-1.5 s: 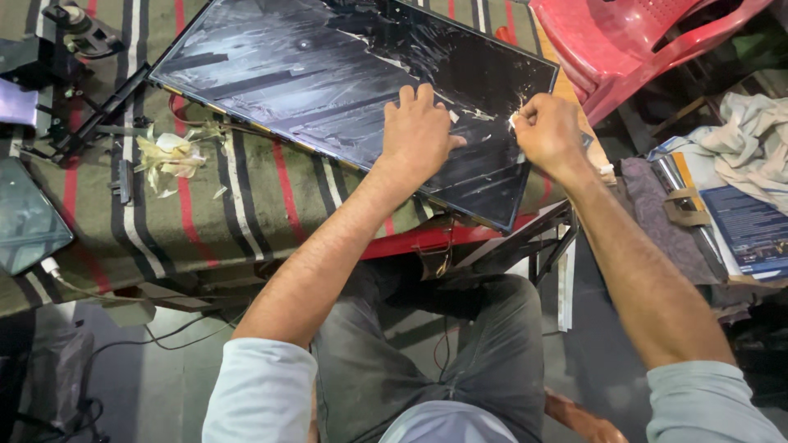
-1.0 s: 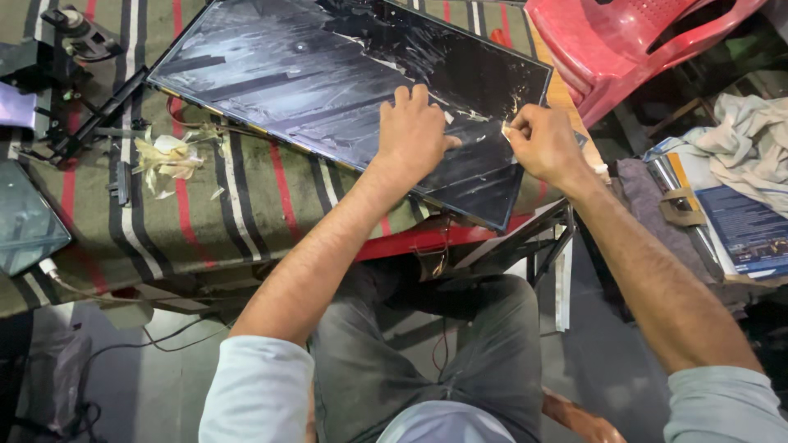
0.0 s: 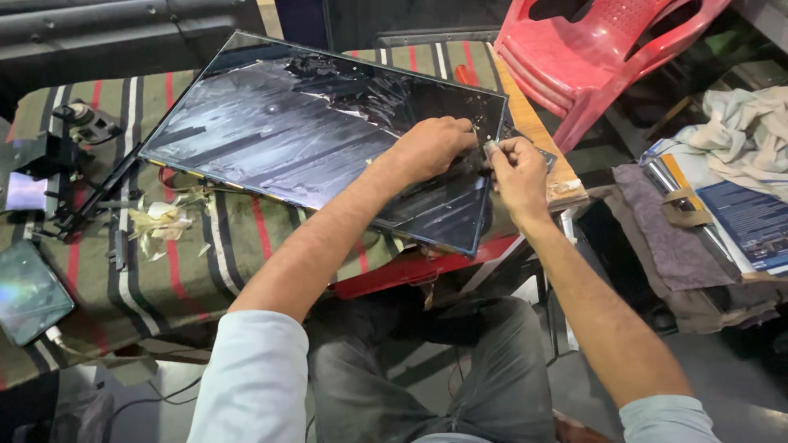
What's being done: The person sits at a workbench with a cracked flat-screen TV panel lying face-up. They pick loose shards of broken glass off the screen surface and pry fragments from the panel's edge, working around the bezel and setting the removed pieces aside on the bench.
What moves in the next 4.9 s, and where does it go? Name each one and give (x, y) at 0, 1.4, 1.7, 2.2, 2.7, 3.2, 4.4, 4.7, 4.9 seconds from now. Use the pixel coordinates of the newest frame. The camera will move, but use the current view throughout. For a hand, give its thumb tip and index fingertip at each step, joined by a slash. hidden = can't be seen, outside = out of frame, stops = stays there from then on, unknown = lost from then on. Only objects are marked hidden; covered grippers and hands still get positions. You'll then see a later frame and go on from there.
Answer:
small razor blade: (490, 149) (490, 109) (484, 108) (482, 130) (480, 139) (482, 129) (508, 155) (508, 159) (507, 167)
left hand: (457, 153)/(466, 150) (353, 144)/(356, 138) (347, 145)/(341, 145) (353, 144)/(354, 142) (363, 140)/(359, 141) (384, 145)/(373, 146) (462, 132)/(457, 129) (356, 99)/(348, 103) (275, 114)/(269, 114)
right hand: (489, 148)/(492, 155) (480, 100)/(486, 95) (474, 105)/(480, 97) (471, 123)/(476, 116) (481, 136)/(486, 131) (482, 131)/(488, 127) (511, 150)/(508, 143) (523, 169)/(507, 146) (513, 167)/(505, 157)

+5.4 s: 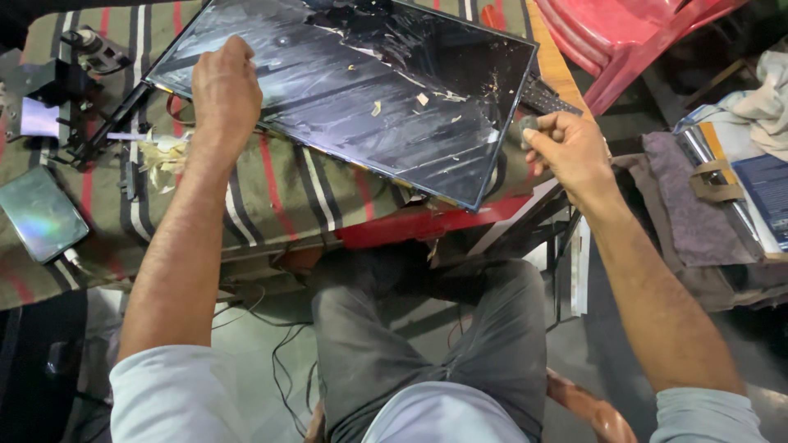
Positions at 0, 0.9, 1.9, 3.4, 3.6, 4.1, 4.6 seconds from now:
flat-screen TV panel: (351, 76) (351, 76) (351, 76) (355, 58) stops
small razor blade: (527, 129) (452, 119) (468, 125) (535, 95) (529, 105) stops
left hand: (250, 59)/(250, 52) (152, 137)/(159, 127) (167, 128)/(177, 127) (487, 154)/(483, 149) (489, 154)/(482, 149) (492, 156)/(485, 148) (494, 157)/(487, 151)
right hand: (527, 133)/(527, 133) (458, 129)/(460, 122) (471, 129)/(471, 126) (534, 84)/(532, 89) (529, 95)/(527, 100) (524, 97)/(529, 102) (524, 102)/(528, 111)

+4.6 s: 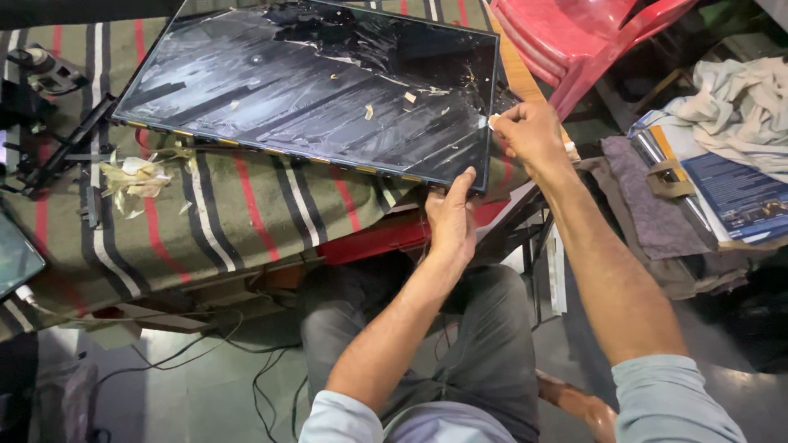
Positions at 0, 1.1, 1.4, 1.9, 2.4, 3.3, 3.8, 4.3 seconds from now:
small razor blade: (492, 122) (493, 137) (494, 142) (493, 141) (491, 127) (488, 135) (490, 135) (498, 141)
left hand: (468, 172)/(461, 167) (474, 171)/(471, 169) (468, 169)/(467, 166) (459, 169)/(467, 161) (454, 115)/(463, 102) (468, 134)/(480, 116) (476, 140)/(484, 130) (480, 142)/(481, 132)
right hand: (492, 119)/(496, 128) (492, 136)/(499, 142) (492, 137)/(498, 145) (490, 142)/(493, 147) (490, 125)/(492, 130) (489, 134)/(494, 136) (493, 136)/(497, 135) (500, 132)/(496, 122)

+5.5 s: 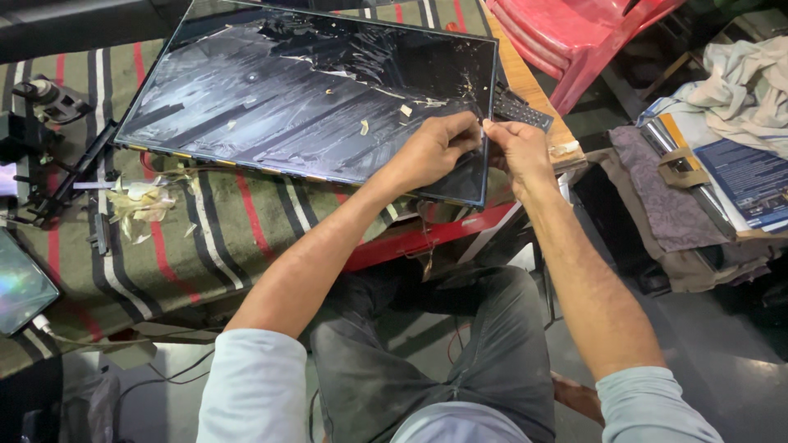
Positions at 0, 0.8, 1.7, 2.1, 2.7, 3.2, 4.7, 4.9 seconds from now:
translucent triangular piece of screen film: hidden (474, 153) (472, 153) (467, 180) (455, 189) (445, 183) (398, 184) (399, 184)
left hand: (475, 143)/(473, 138) (459, 165)/(465, 158) (465, 169)/(466, 166) (448, 183)/(457, 177) (428, 195)/(439, 187) (428, 169)/(438, 167) (370, 178)/(379, 174) (371, 179)/(380, 174)

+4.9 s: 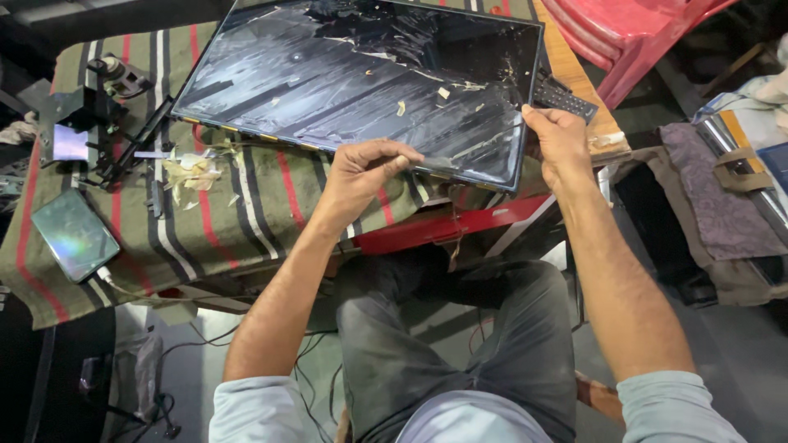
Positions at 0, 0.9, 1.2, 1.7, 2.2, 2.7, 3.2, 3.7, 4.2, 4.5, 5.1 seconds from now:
flat-screen TV panel: (367, 78) (372, 78) (386, 83) (372, 82) (363, 80) stops
small razor blade: hidden hidden hidden hidden (557, 117) (535, 107) (529, 107) (529, 112) (530, 111) (530, 113) (532, 125)
translucent triangular piece of screen film: (433, 166) (323, 127) (197, 184) (184, 190) (172, 195) (158, 200) stops
left hand: (406, 161)/(415, 156) (272, 119)/(281, 106) (147, 170)/(151, 165) (149, 154)/(36, 133) (164, 161)/(93, 128) (491, 206)/(482, 154) (499, 203)/(491, 157) (504, 200)/(491, 156) stops
right hand: (526, 108)/(521, 116) (527, 108)/(522, 117) (528, 105)/(527, 110) (536, 107)/(533, 119) (557, 119)/(557, 111) (536, 109)/(538, 108) (528, 104)/(536, 105) (529, 109)/(537, 111) (531, 108)/(537, 110) (530, 109)/(537, 112) (534, 123)/(538, 128)

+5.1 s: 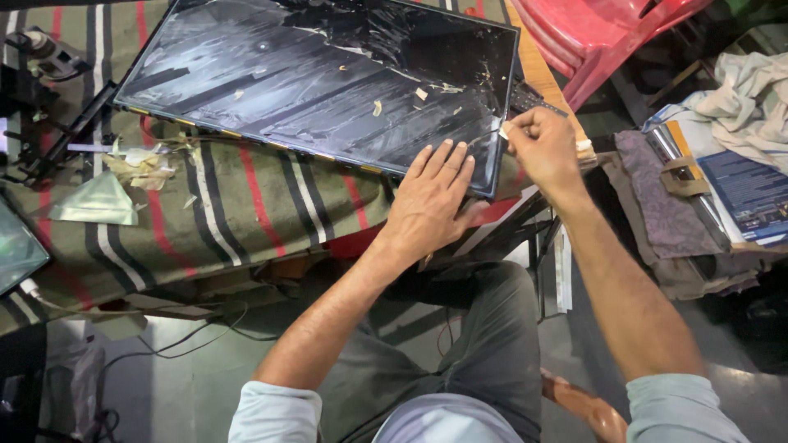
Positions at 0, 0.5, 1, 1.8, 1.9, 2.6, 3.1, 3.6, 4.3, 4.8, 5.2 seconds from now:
small razor blade: (505, 130) (506, 125) (510, 117) (504, 121) (501, 125) (503, 112) (497, 120) (496, 129) (518, 124) (497, 119) (499, 116)
left hand: (483, 207)/(468, 160) (491, 206)/(470, 159) (491, 208)/(470, 162) (493, 206)/(470, 160) (492, 206)/(470, 160) (488, 149)/(479, 135) (467, 135)/(469, 127) (469, 128)/(474, 120) (491, 121)/(483, 115) (472, 119)/(471, 117) (482, 208)/(473, 142)
right hand: (507, 128)/(511, 134) (509, 120)/(514, 125) (513, 111)/(515, 115) (506, 116)/(512, 122) (505, 121)/(509, 126) (504, 108)/(507, 115) (499, 113)/(504, 120) (500, 129)/(504, 134) (518, 125)/(515, 131) (500, 115)/(501, 122) (501, 112)/(508, 115)

